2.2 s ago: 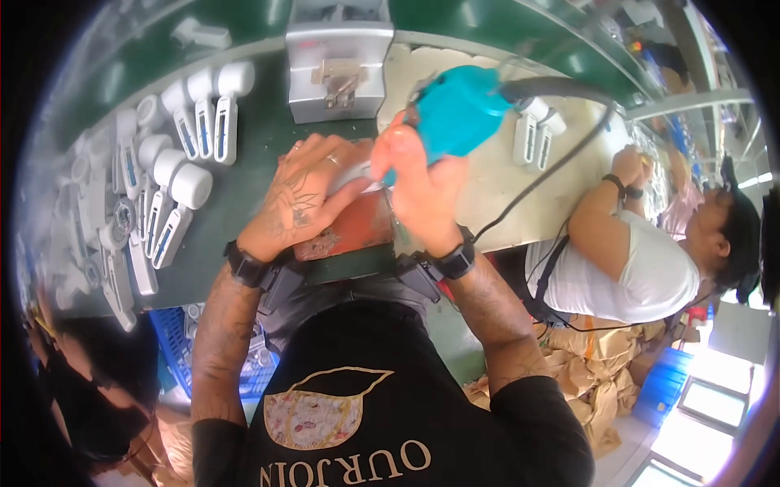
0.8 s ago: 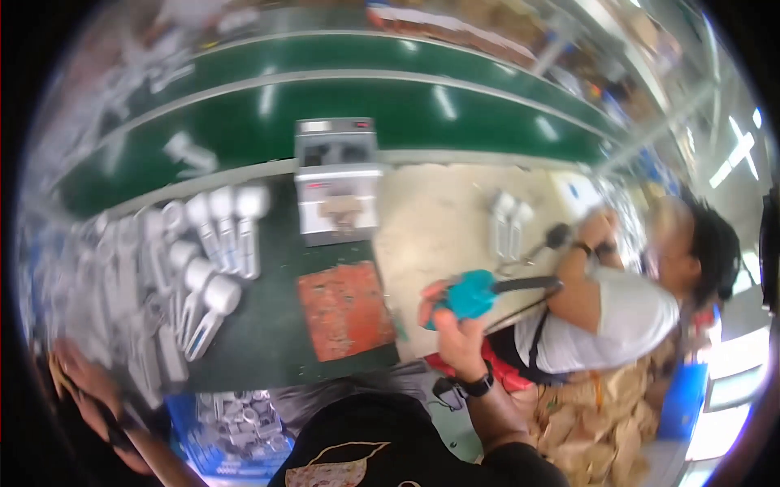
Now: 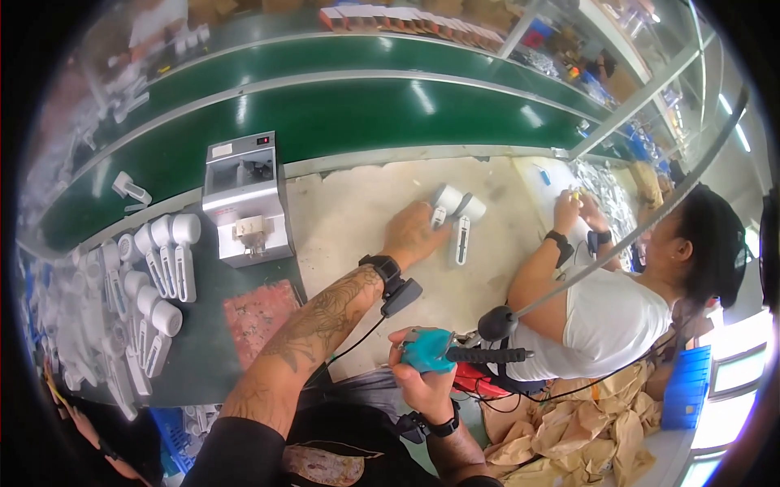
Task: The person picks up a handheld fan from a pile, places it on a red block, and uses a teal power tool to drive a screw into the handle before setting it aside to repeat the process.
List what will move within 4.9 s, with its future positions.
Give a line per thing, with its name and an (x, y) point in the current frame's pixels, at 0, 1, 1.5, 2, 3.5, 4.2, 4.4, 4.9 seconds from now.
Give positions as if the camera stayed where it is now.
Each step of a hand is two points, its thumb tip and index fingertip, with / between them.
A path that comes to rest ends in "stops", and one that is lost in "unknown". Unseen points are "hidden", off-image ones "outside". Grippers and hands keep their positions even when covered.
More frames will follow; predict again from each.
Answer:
teal electric screwdriver: (428, 349) (318, 284) (321, 285) (317, 280) (314, 255) (309, 250) (297, 217) (265, 200)
white handheld fan: (444, 205) (277, 324) (279, 326) (275, 319) (275, 315) (274, 314) (275, 313) (267, 316)
left hand: (449, 228)/(429, 220) (298, 329)/(290, 307) (299, 331)/(281, 324) (299, 325)/(291, 306) (295, 325)/(287, 292) (297, 324)/(287, 297) (294, 322)/(287, 293) (287, 322)/(286, 295)
right hand: (385, 365)/(397, 344) (294, 303)/(290, 266) (291, 302)/(289, 265) (286, 296)/(285, 254) (275, 269)/(286, 252) (275, 262)/(284, 260) (259, 224)/(265, 222) (235, 209)/(244, 213)

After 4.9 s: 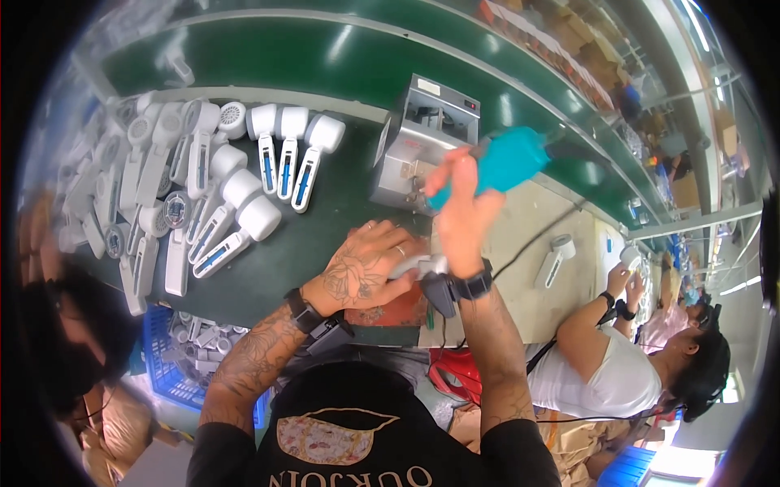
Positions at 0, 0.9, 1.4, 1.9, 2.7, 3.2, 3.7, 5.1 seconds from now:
teal electric screwdriver: (497, 168) (514, 265) (526, 271) (538, 309) (525, 301) (523, 310) (551, 352) (501, 152)
white handheld fan: (417, 265) (417, 268) (424, 282) (123, 184) (64, 183) hidden hidden hidden
white handheld fan: (556, 259) (556, 259) (556, 259) (556, 259) (556, 259) (556, 259) (556, 259) (417, 264)
left hand: (411, 276)/(424, 251) (413, 278)/(425, 247) (421, 289)/(429, 266) (126, 217)/(121, 193) (60, 168)/(70, 177) (77, 169)/(81, 161) (555, 271)/(546, 250) (417, 275)/(426, 250)
right hand: (468, 158)/(453, 161) (480, 265)/(466, 254) (504, 277)/(488, 257) (565, 311)/(534, 289) (513, 294)/(489, 286) (498, 312)/(490, 291) (532, 359)/(523, 325) (475, 142)/(457, 142)

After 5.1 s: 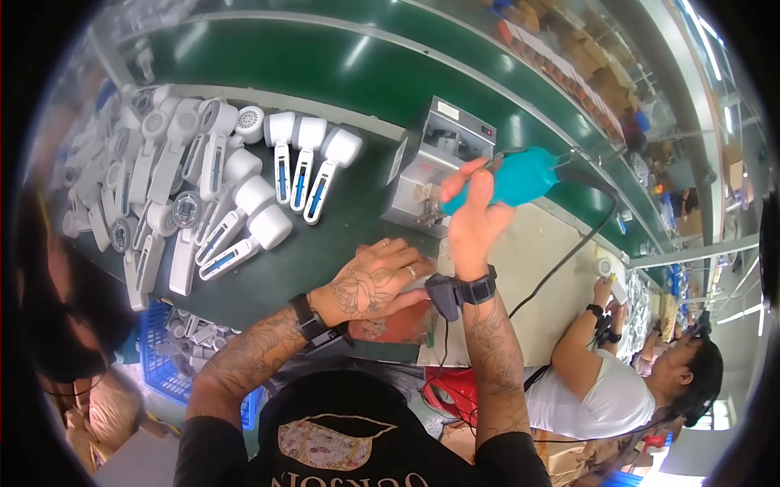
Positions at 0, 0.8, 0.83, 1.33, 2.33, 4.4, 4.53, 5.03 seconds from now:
teal electric screwdriver: (509, 181) (520, 261) (520, 261) (507, 246) (533, 296) (547, 272) (545, 274) (551, 245)
left hand: (419, 294)/(430, 270) (421, 296)/(426, 271) (421, 296)/(427, 271) (419, 295)/(429, 266) (416, 292)/(430, 272) (390, 305)/(404, 278) (387, 306)/(400, 280) (391, 298)/(402, 273)
right hand: (485, 171)/(467, 168) (497, 260)/(477, 240) (496, 260)/(476, 241) (489, 250)/(472, 244) (518, 296)/(492, 262) (526, 283)/(534, 259) (525, 282)/(532, 258) (515, 269)/(525, 252)

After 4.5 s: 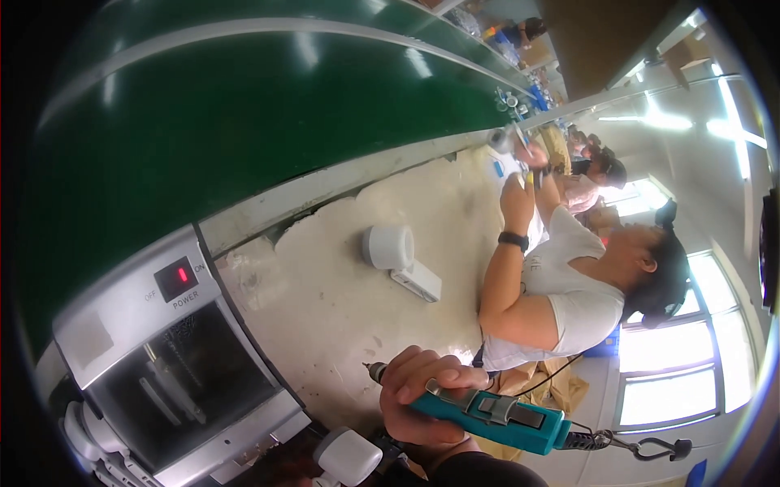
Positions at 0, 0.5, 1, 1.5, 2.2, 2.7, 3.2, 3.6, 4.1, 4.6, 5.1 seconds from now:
teal electric screwdriver: (487, 414) (497, 422) (514, 444) (470, 446) outside stops
white handheld fan: (339, 466) (329, 464) (324, 463) (324, 466) outside hidden hidden hidden hidden hidden hidden
left hand: outside/(309, 481) outside/(301, 473) outside/(300, 474) (312, 486)/(301, 474) outside unknown
right hand: (464, 449)/(447, 376) (437, 437)/(428, 366) (386, 408)/(383, 341) (351, 394)/(366, 356) (429, 371)/(415, 336) (395, 386)/(385, 354) (391, 385)/(382, 353) (380, 381)/(367, 371) (339, 417)/(337, 386) (371, 408)/(356, 390) (363, 426)/(358, 427)

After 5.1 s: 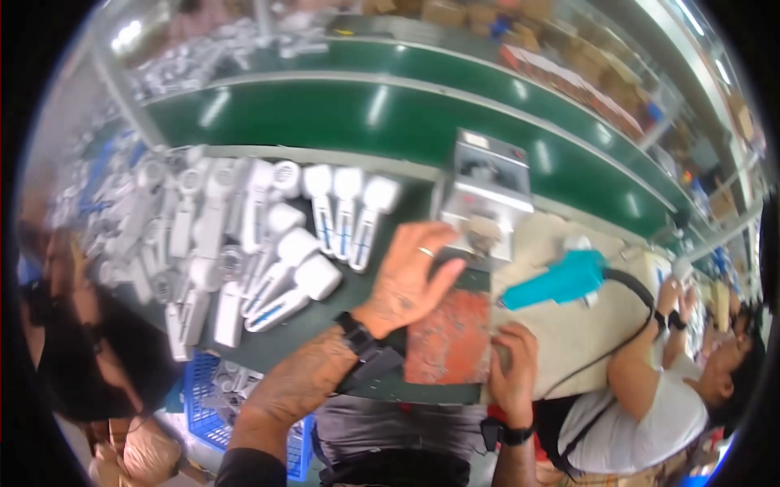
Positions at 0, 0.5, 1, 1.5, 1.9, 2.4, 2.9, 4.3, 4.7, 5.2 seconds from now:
left hand: (454, 264)/(453, 236) (459, 265)/(456, 236) (456, 260)/(453, 232) (450, 256)/(449, 229) (446, 254)/(446, 231) (444, 257)/(446, 236) (442, 258)/(446, 236) (445, 260)/(449, 238) (446, 260)/(450, 237) (435, 256)/(440, 238)
right hand: (497, 354)/(498, 341) (503, 348)/(506, 343) (513, 339)/(515, 341) (531, 302)/(516, 303) (508, 305)/(502, 308) (505, 303)/(497, 310) (504, 307)/(497, 308) (503, 310)/(496, 318) (502, 311)/(496, 318) (488, 312)/(487, 311)

